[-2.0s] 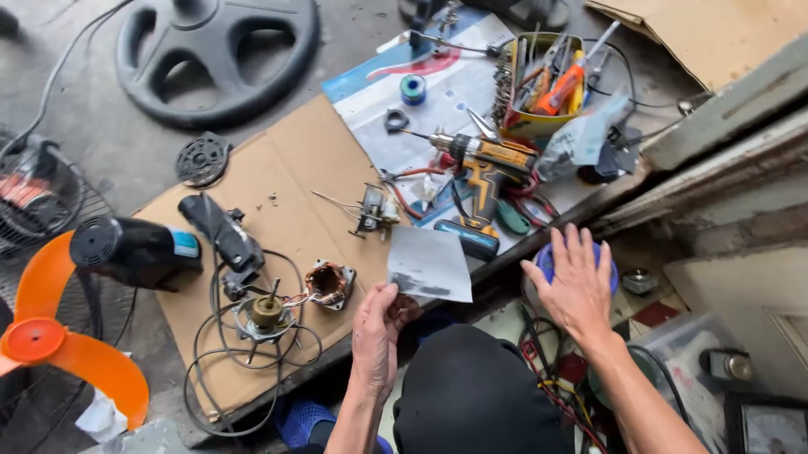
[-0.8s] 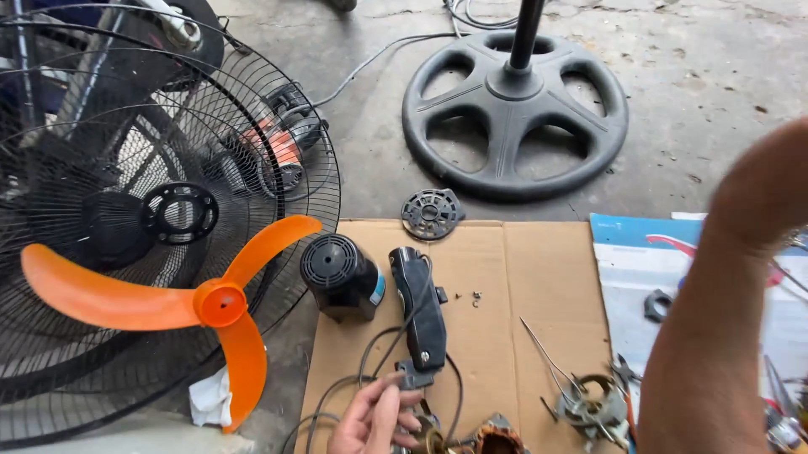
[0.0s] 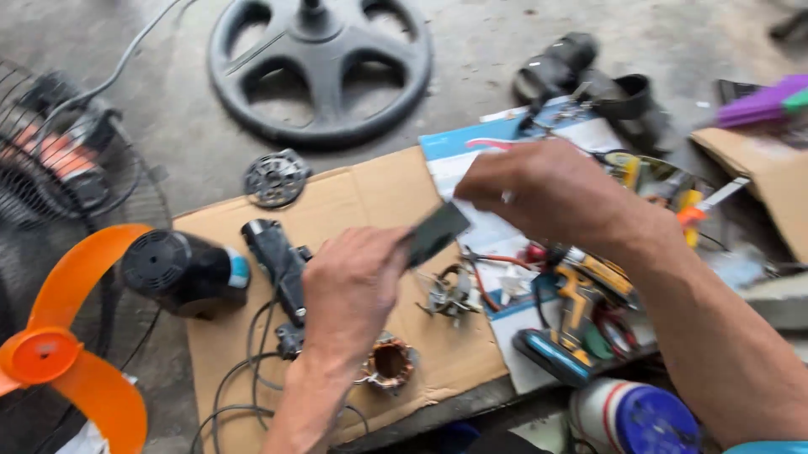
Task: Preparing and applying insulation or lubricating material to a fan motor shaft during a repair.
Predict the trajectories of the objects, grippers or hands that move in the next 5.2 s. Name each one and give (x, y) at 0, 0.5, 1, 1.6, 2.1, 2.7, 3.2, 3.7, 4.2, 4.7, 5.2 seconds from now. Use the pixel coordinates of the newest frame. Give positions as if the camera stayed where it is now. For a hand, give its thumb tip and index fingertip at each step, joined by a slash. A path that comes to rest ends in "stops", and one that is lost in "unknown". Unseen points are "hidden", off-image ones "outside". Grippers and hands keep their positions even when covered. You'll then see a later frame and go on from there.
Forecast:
grey sandpaper sheet: (436, 233) (420, 318) (455, 336) (469, 346) (464, 347) (464, 354) (469, 373) (472, 355) (448, 354) (466, 352) (448, 342)
red-handled scissors: hidden hidden hidden hidden hidden hidden hidden (612, 293) (625, 305) (647, 313) (614, 450)
plastic iMask bag: (732, 271) (732, 271) (732, 271) (732, 271) (732, 271) (732, 271) (732, 271) (711, 281) (701, 278) (730, 329) (706, 340)
left hand: (403, 244)/(405, 232) (405, 334)/(412, 324) (447, 360)/(453, 352) (460, 363)/(469, 353) (456, 368)/(464, 353) (455, 375)/(464, 362) (459, 389)/(471, 382) (463, 370)/(476, 364) (441, 367)/(454, 361) (456, 369)/(467, 361) (438, 364)/(452, 352)
right hand: (490, 192)/(477, 190) (627, 322)/(628, 316) (590, 307)/(604, 293) (596, 305)/(615, 299) (608, 301)/(626, 291) (620, 303)/(629, 307) (621, 317)/(630, 315) (612, 315)/(629, 310) (624, 316)/(654, 325) (630, 323)/(623, 333) (583, 442)/(581, 427)

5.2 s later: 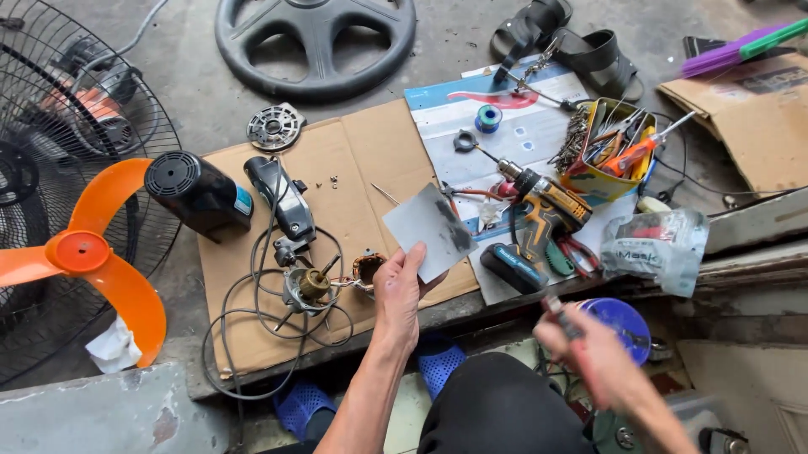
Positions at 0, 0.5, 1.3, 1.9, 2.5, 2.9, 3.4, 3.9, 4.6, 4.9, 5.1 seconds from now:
grey sandpaper sheet: (429, 232) (446, 238) (445, 242) (454, 252) (463, 262) (460, 263) (456, 258) (415, 243) (480, 277) (492, 276) (489, 277)
red-handled scissors: (571, 333) (494, 314) (488, 310) (487, 305) (490, 304) (485, 303) (483, 295) (461, 268) (443, 276) stops
left hand: (420, 247)/(433, 245) (435, 251)/(449, 247) (436, 256)/(450, 253) (445, 267)/(460, 264) (452, 277)/(465, 279) (449, 277)/(462, 277) (447, 269)/(458, 272) (419, 251)/(420, 246) (473, 290)/(472, 267) (480, 283)/(460, 237) (481, 281)/(472, 251)
right hand: (544, 326)/(545, 320) (481, 337)/(485, 341) (478, 342)/(486, 349) (482, 335)/(486, 346) (483, 330)/(486, 342) (479, 329)/(482, 342) (466, 308)/(476, 332) (440, 292)/(459, 303) (500, 277)/(487, 270) (509, 277)/(498, 273) (507, 278)/(497, 268)

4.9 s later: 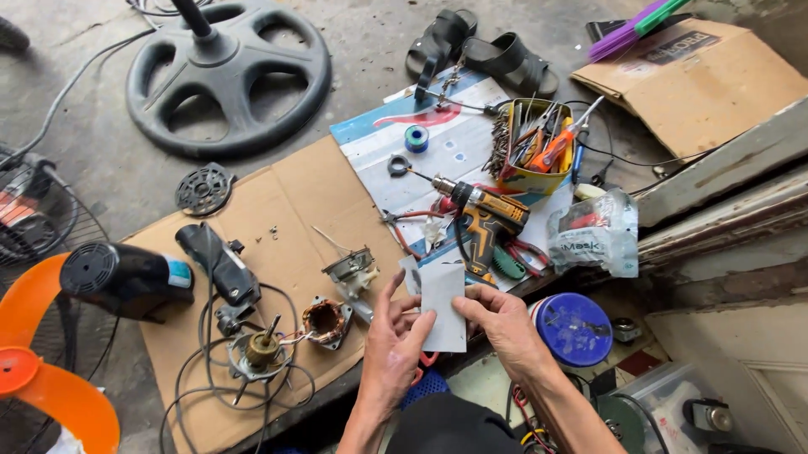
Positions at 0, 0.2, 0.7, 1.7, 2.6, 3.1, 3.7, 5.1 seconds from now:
grey sandpaper sheet: (443, 306) (441, 308) (432, 308) (424, 323) (433, 315) (466, 277) (479, 262) hidden
left hand: (431, 319)/(404, 274) (430, 316)/(419, 285) (447, 334)/(432, 285) (417, 318)/(423, 308) (409, 306)/(420, 301) (445, 271)/(451, 263) (457, 279)/(461, 262) (487, 282)/(462, 231)
right hand: (460, 303)/(450, 300) (458, 305)/(448, 296) (449, 315)/(438, 313) (441, 308)/(434, 304) (449, 299)/(441, 300) (491, 265)/(486, 254) (505, 251)/(498, 240) (524, 107)/(532, 98)

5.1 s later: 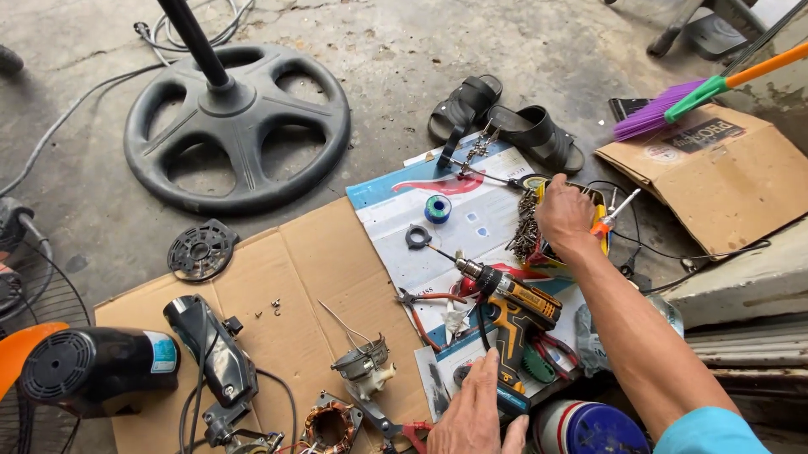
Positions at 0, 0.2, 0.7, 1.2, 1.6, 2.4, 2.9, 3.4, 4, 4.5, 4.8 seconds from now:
narrow sandpaper strip with dark marks: (432, 382) (432, 382) (432, 382) (432, 382) (430, 367) outside outside outside outside stops
fan motor with shaft and black neck: (252, 445) (252, 445) (252, 445) (252, 445) (252, 445) (252, 445) (256, 453) outside (265, 452) stops
left hand: (518, 424)/(490, 351) (519, 423)/(489, 351) (527, 449)/(511, 383) (503, 422)/(497, 388) outside outside outside outside outside outside outside
right hand: (554, 200)/(563, 191) (554, 200)/(562, 193) (552, 199)/(560, 199) (480, 272)/(495, 273) (435, 359)/(451, 352) outside outside/(237, 449) outside outside/(263, 446) outside/(257, 450) outside/(259, 449)

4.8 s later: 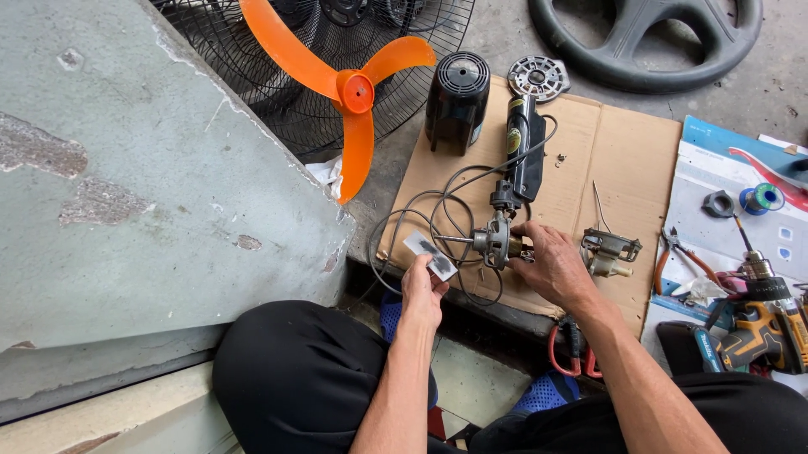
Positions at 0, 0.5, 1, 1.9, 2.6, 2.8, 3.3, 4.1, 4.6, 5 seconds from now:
narrow sandpaper strip with dark marks: (431, 256) (430, 255) (437, 246) (454, 265) (448, 237) (448, 236) (456, 220) (449, 206) (470, 193) (475, 183)
left hand: (430, 252)/(431, 258) (438, 250)/(440, 253) (451, 264)/(445, 247) (438, 247)/(441, 235) (449, 247)/(437, 233) (439, 243)/(437, 236) (451, 242)/(447, 236) (422, 232)/(441, 225) (436, 208)/(438, 215) (446, 208)/(444, 210)
right hand: (511, 268)/(515, 235) (512, 268)/(520, 236) (515, 267)/(523, 235) (516, 267)/(521, 236) (515, 269)/(519, 236) (515, 268)/(519, 235) (512, 269)/(517, 235) (500, 267)/(510, 238) (486, 262)/(504, 237) (483, 258)/(505, 236)

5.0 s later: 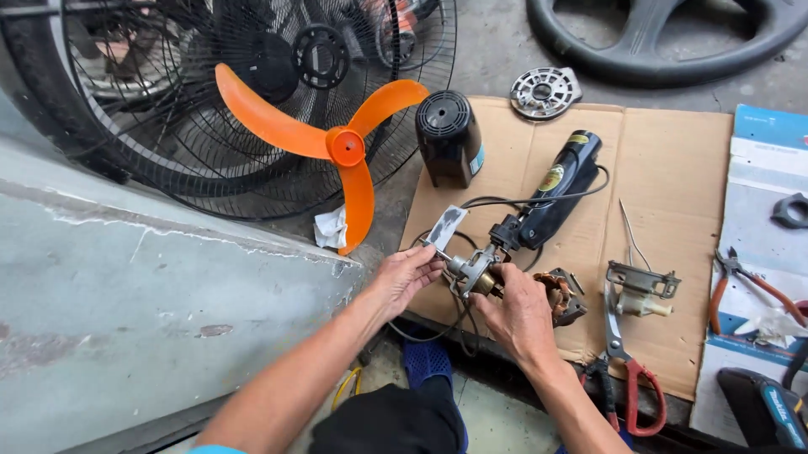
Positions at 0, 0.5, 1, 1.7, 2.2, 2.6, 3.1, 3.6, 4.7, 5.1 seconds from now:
fan motor with shaft and black neck: (475, 274) (472, 264) (472, 268) (479, 271) (487, 276) (484, 275) (489, 272) (484, 270) (494, 276) (498, 274)
copper-wound stator: (558, 298) (558, 298) (558, 298) (558, 298) (561, 294) (533, 289) hidden hidden hidden hidden
oscillation gearbox with metal bracket: (640, 290) (640, 290) (640, 290) (640, 290) (640, 290) (614, 275) (608, 277) stops
left hand: (433, 249)/(436, 249) (445, 255)/(441, 243) (404, 241)/(436, 243) (432, 253)/(436, 251) (437, 256)/(442, 256) (437, 259)/(442, 258) (440, 260)/(445, 258) (445, 262)/(450, 262) stops
right hand: (472, 300)/(494, 274) (463, 287)/(486, 268) (470, 288)/(493, 270) (500, 287)/(514, 268) (543, 318)/(579, 268) (511, 287)/(524, 266) (486, 287)/(503, 274) (490, 297)/(497, 262) (498, 303)/(514, 265) (508, 303)/(517, 267)

